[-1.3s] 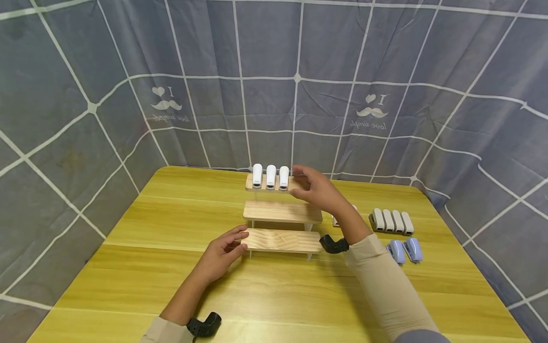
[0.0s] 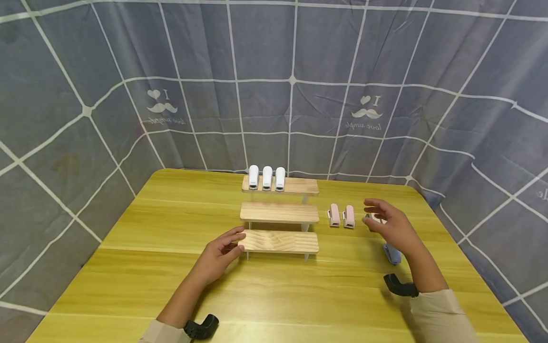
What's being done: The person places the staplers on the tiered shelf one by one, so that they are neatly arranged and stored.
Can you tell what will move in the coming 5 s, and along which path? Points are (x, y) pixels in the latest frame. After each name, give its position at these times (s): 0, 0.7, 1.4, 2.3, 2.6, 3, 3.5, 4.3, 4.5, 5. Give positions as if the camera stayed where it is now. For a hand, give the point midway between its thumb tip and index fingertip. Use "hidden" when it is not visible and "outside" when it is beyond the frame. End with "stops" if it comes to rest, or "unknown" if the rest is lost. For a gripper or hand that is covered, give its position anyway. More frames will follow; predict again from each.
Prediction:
blue mini stapler: (408, 249) (408, 249) (409, 247) (409, 248) (408, 247) (408, 248) (410, 244) (409, 239) (406, 237) (389, 230)
right hand: (361, 210) (409, 231) (408, 246) (408, 249) (407, 248) (406, 248) (407, 243) (407, 238) (403, 236) (386, 229)

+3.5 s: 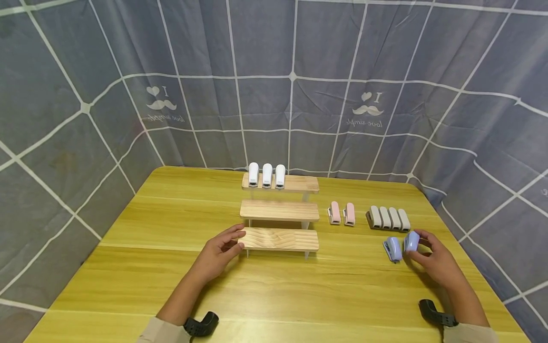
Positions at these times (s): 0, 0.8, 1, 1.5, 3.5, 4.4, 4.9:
blue mini stapler: (411, 243) (410, 237) (407, 235) (390, 228) (317, 186) (297, 177) (293, 176)
right hand: (408, 242) (407, 236) (404, 234) (387, 227) (312, 185) (293, 176) (289, 174)

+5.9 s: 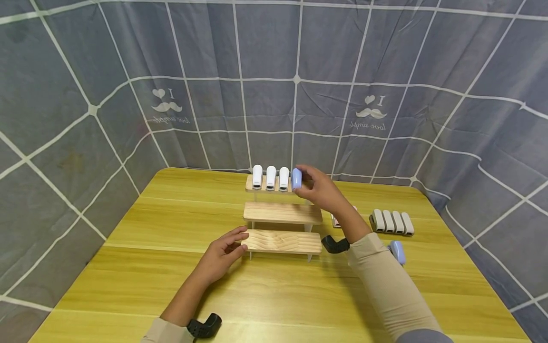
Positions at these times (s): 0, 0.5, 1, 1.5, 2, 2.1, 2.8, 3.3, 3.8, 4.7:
right hand: (292, 178) (296, 179) (318, 187) (340, 207) (359, 226) (364, 229) (389, 240) (392, 248) stops

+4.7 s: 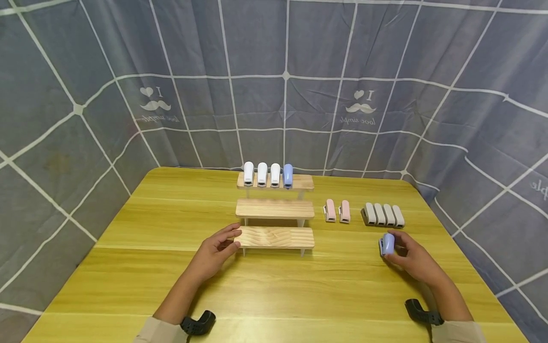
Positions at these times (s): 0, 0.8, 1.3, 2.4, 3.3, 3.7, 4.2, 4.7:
blue mini stapler: (387, 245) (374, 237) (365, 226) (340, 210) (321, 187) (310, 179) (302, 175) (301, 176)
right hand: (384, 244) (371, 236) (362, 225) (336, 208) (317, 186) (306, 178) (298, 174) (297, 174)

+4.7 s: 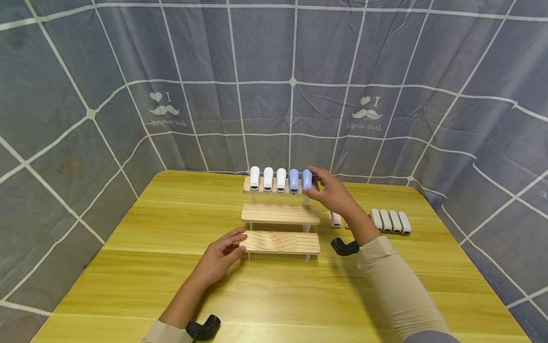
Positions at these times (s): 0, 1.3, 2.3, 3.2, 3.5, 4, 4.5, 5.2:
pink mini stapler: (347, 226) (347, 226) (351, 216) stops
right hand: (303, 179) (328, 190) (350, 213) (347, 213) stops

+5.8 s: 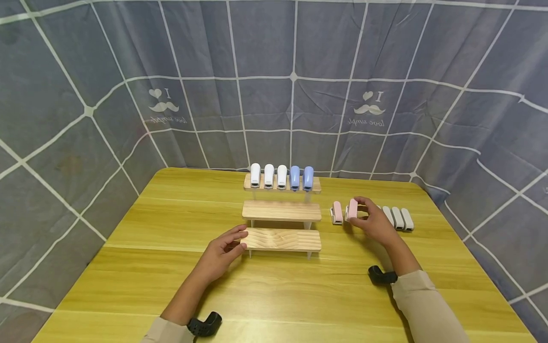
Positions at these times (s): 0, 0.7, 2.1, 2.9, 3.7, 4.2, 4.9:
pink mini stapler: (351, 210) (344, 207) (301, 204) (278, 208) (261, 208) (254, 206) (250, 206)
right hand: (349, 208) (341, 205) (298, 203) (274, 207) (255, 207) (249, 206) (247, 204)

